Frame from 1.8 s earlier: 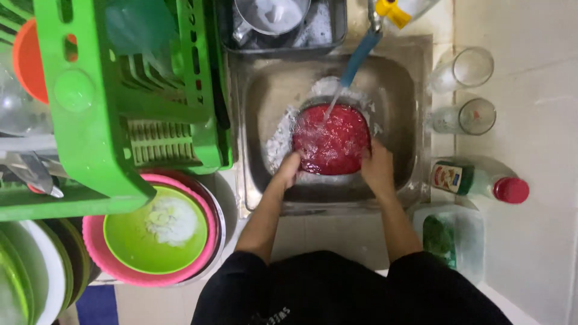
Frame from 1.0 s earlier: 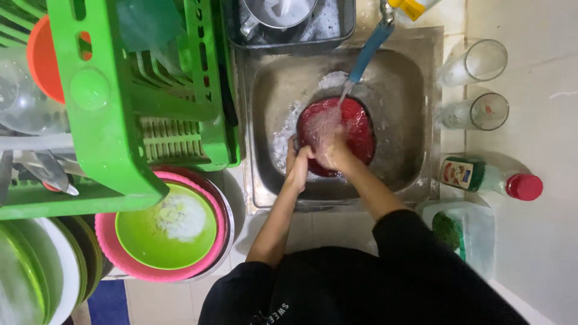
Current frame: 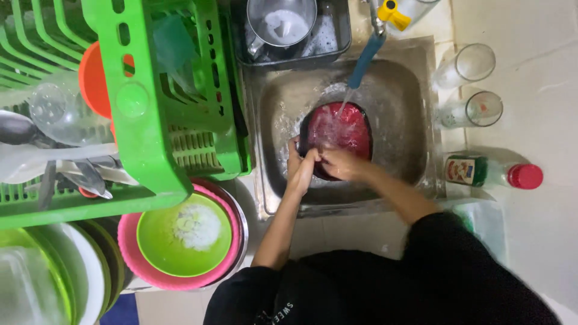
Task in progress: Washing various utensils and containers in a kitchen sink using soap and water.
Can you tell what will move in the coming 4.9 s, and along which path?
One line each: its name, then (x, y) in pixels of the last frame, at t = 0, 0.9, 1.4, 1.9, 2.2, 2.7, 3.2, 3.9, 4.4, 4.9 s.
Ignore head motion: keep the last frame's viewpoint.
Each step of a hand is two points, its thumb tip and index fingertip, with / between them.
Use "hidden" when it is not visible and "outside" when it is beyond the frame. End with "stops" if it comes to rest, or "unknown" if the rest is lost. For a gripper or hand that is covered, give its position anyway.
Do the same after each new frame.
red and black bowl: (336, 140) (339, 131) (360, 122) (355, 111) (327, 100) (314, 111) (342, 113) (358, 116) (349, 117) (351, 120)
left hand: (315, 152)/(306, 138) (353, 170)/(315, 127) (339, 94)/(339, 88) (321, 97)/(335, 103) (326, 109)/(292, 117) (301, 126)/(311, 134) (319, 120)/(326, 128) (308, 112)/(338, 126) (317, 124)/(305, 123) (323, 122)/(309, 108)
right hand: (326, 148)/(328, 131) (358, 110)/(347, 111) (404, 115)/(389, 110) (400, 111)/(386, 103) (362, 114)/(369, 105) (341, 83)/(341, 68) (356, 99)/(385, 82) (346, 155)/(351, 133) (319, 142)/(315, 125) (336, 113)/(341, 104)

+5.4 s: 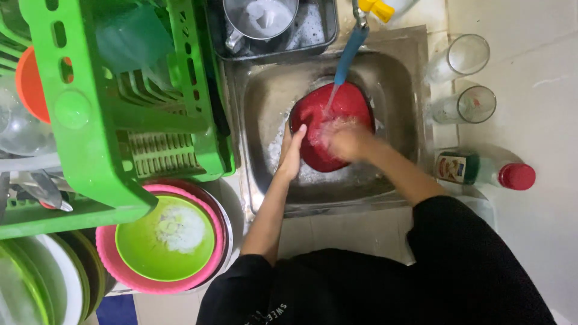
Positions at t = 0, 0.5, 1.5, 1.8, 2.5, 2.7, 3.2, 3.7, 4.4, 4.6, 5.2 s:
red and black bowl: (332, 126) (345, 124) (336, 127) (334, 128) (342, 116) (335, 117) (340, 117) (332, 124) (329, 123) (328, 123) (333, 132)
left hand: (301, 124)/(300, 112) (317, 134)/(309, 112) (307, 113)/(308, 91) (321, 106)/(304, 90) (312, 106)/(304, 93) (324, 136)/(314, 128) (316, 127)/(292, 103) (306, 140)/(305, 116) (299, 130)/(294, 123) (302, 131)/(301, 124) (305, 138)/(299, 131)
right hand: (333, 148)/(325, 141) (317, 137)/(314, 133) (358, 136)/(370, 107) (355, 137)/(369, 108) (366, 126)/(378, 100) (360, 133)/(379, 95) (362, 135)/(379, 95) (345, 133)/(350, 116) (320, 142)/(318, 128) (310, 141)/(309, 118) (310, 136)/(309, 124)

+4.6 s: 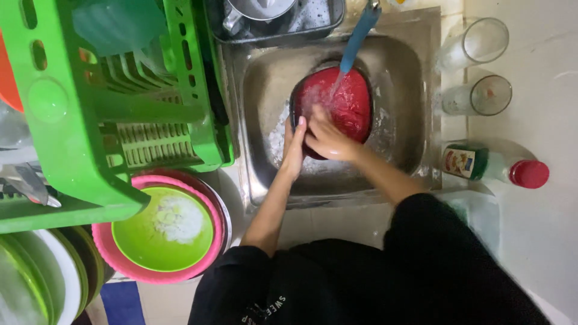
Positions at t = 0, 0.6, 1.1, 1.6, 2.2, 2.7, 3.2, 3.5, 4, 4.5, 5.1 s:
red and black bowl: (331, 112) (336, 121) (325, 121) (333, 119) (331, 120) (342, 121) (330, 123) (320, 125) (327, 109) (358, 99) (341, 79)
left hand: (303, 120)/(302, 113) (307, 128)/(301, 120) (294, 129)/(298, 121) (306, 127)/(292, 128) (297, 132)/(308, 129) (330, 120)/(302, 84) (293, 116)/(306, 116) (312, 129)/(285, 111) (344, 146)/(299, 91) (319, 71)/(323, 68) (328, 86)/(314, 79)
right hand: (311, 130)/(311, 106) (312, 125)/(312, 113) (319, 130)/(316, 121) (317, 138)/(313, 120) (365, 110)/(392, 75) (358, 135)/(384, 106) (365, 122)/(351, 117) (334, 114)/(346, 99) (347, 84)/(335, 85) (409, 93)/(392, 84) (389, 93)/(377, 91)

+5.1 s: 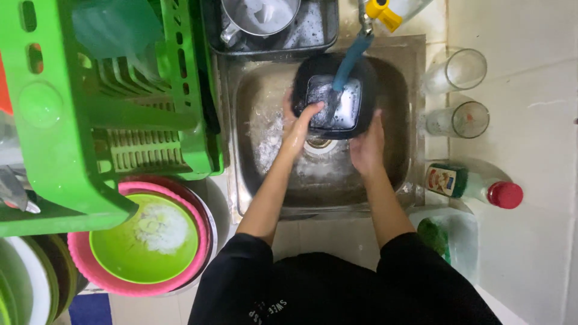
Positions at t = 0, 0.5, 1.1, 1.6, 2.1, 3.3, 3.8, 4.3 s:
red and black bowl: (333, 97) (280, 104) (322, 125) (325, 130) (335, 120) (330, 122) (304, 126) (290, 149)
left hand: (321, 104)/(307, 95) (286, 125)/(238, 128) (308, 177)/(309, 144) (268, 155)/(251, 139) (298, 115)/(278, 97) (284, 129)/(311, 119) (321, 164)/(270, 134) (303, 194)/(278, 155)
right hand: (379, 112)/(368, 109) (318, 78)/(302, 85) (360, 121)/(335, 114) (372, 116)/(340, 119) (353, 153)/(386, 106) (353, 156)/(377, 105) (329, 107)/(313, 108) (339, 146)/(341, 141)

